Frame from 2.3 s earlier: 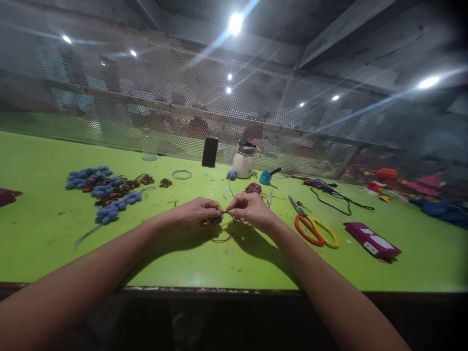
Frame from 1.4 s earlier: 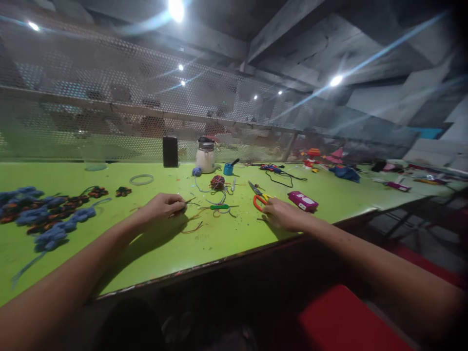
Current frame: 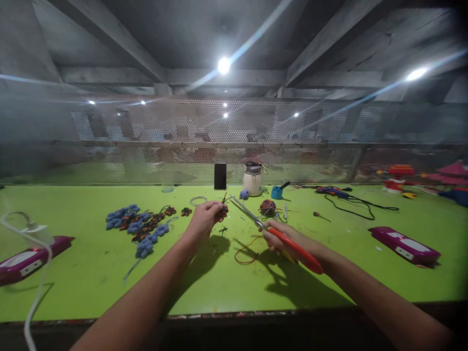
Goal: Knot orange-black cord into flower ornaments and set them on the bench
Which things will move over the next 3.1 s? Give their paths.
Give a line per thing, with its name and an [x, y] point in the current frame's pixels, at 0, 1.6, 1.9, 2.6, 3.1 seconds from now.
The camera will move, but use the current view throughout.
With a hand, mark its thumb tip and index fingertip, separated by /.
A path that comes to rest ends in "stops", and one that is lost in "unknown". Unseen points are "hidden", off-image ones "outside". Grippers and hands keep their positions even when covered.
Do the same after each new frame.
orange-black flower ornament: [222, 211] [219, 216] [223, 216] [233, 224] [237, 224]
orange and yellow scissors: [274, 235] [324, 225] [326, 226] [332, 227] [332, 227]
left hand: [226, 205]/[228, 208] [225, 217]/[224, 206] [228, 220]/[224, 208] [242, 229]/[235, 215] [240, 218]/[241, 224]
right hand: [261, 238]/[265, 239] [325, 224]/[328, 221] unknown

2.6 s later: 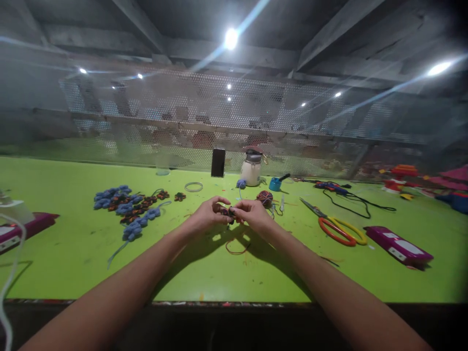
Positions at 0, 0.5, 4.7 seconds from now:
orange-black flower ornament: [227, 214] [231, 214] [216, 236]
left hand: [236, 220]/[230, 205] [234, 209]/[235, 215] [222, 191]/[226, 186]

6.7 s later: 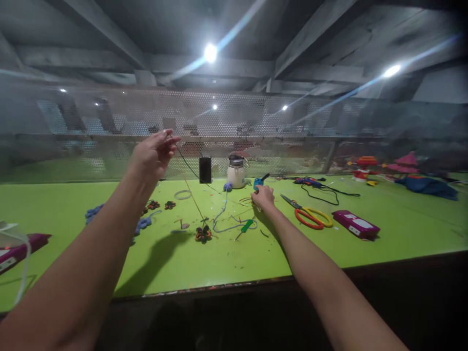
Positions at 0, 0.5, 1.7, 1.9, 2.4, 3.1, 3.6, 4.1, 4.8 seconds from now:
orange and yellow scissors: [306, 214] hidden [307, 215] [303, 212] [302, 207] [267, 210] [265, 207] [263, 214] [275, 219]
length of orange-black cord: [181, 161] [190, 149] [198, 180] [192, 178] [203, 156] [201, 159] [190, 161] [165, 168] [204, 197]
left hand: [166, 133]/[172, 133] [185, 125]/[188, 125] [195, 158]/[198, 160] [188, 148]/[192, 149] [207, 120]/[209, 125] [202, 125]/[205, 130] [187, 128]/[191, 133] [159, 129]/[164, 132] [209, 183]/[212, 190]
right hand: [253, 193]/[254, 188] [192, 133]/[196, 144] [288, 210]/[295, 211] [304, 215]/[304, 208] [297, 208]/[298, 207] [261, 190]/[256, 211] [258, 189]/[251, 209] [250, 211]/[257, 216] [212, 184]/[204, 191]

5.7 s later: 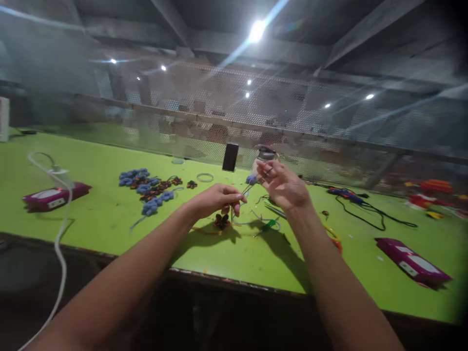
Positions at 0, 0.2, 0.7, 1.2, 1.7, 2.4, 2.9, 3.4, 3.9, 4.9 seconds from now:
length of orange-black cord: [247, 190] [253, 183] [249, 191] [249, 195] [248, 200] stops
left hand: [243, 198]/[245, 204] [235, 200]/[236, 205] [215, 204]/[215, 212] [212, 214]/[210, 223] [210, 221]/[210, 227] [207, 223]/[206, 229] stops
right hand: [274, 164]/[272, 163] [302, 160]/[300, 158] [311, 174]/[311, 172] [309, 174]/[309, 172] [305, 172]/[309, 173] [304, 176]/[307, 176] [302, 177]/[305, 177] [302, 176]/[305, 176] stops

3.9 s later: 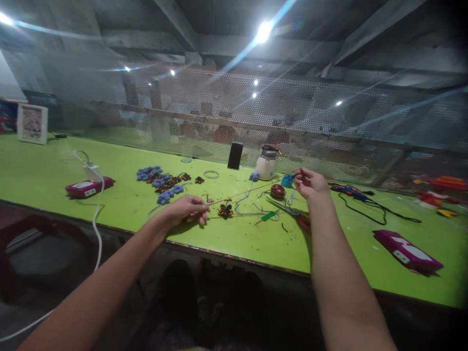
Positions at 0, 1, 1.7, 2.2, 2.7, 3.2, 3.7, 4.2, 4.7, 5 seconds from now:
length of orange-black cord: [250, 192] [251, 191] [261, 225] [265, 221] [253, 222] stops
left hand: [210, 209]/[208, 215] [213, 208]/[210, 214] [236, 271]/[234, 282] [220, 189]/[223, 193] [248, 176]/[247, 181] [243, 175]/[247, 183] [245, 182]/[247, 183] [244, 179]/[242, 181] stops
right hand: [301, 171]/[304, 170] [301, 168]/[306, 171] [294, 165]/[300, 168] [271, 171]/[272, 173] [244, 179]/[245, 183] [243, 176]/[247, 182] [243, 179]/[244, 178] [244, 176]/[243, 181] [239, 182]/[240, 185] [241, 184]/[244, 185]

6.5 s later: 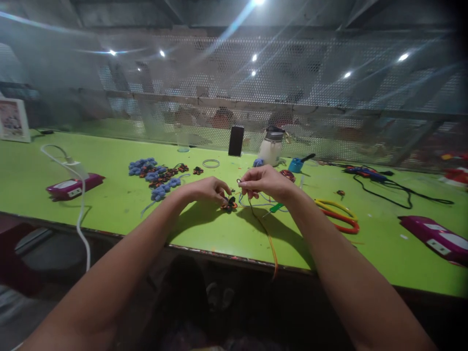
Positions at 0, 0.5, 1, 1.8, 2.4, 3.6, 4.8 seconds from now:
orange-black flower ornament: [230, 204] [231, 204] [231, 189] [229, 185] [228, 182] [230, 189] [212, 166]
left hand: [227, 204]/[233, 197] [226, 206]/[228, 203] [229, 195]/[225, 191] [234, 182]/[234, 183] [232, 177]/[232, 184] [232, 190]/[234, 187] [211, 162]/[214, 157]
right hand: [239, 185]/[242, 188] [236, 190]/[239, 193] [236, 188]/[238, 189] [232, 183]/[236, 186] [230, 184]/[235, 186] [235, 184]/[239, 189] [230, 193]/[230, 197]

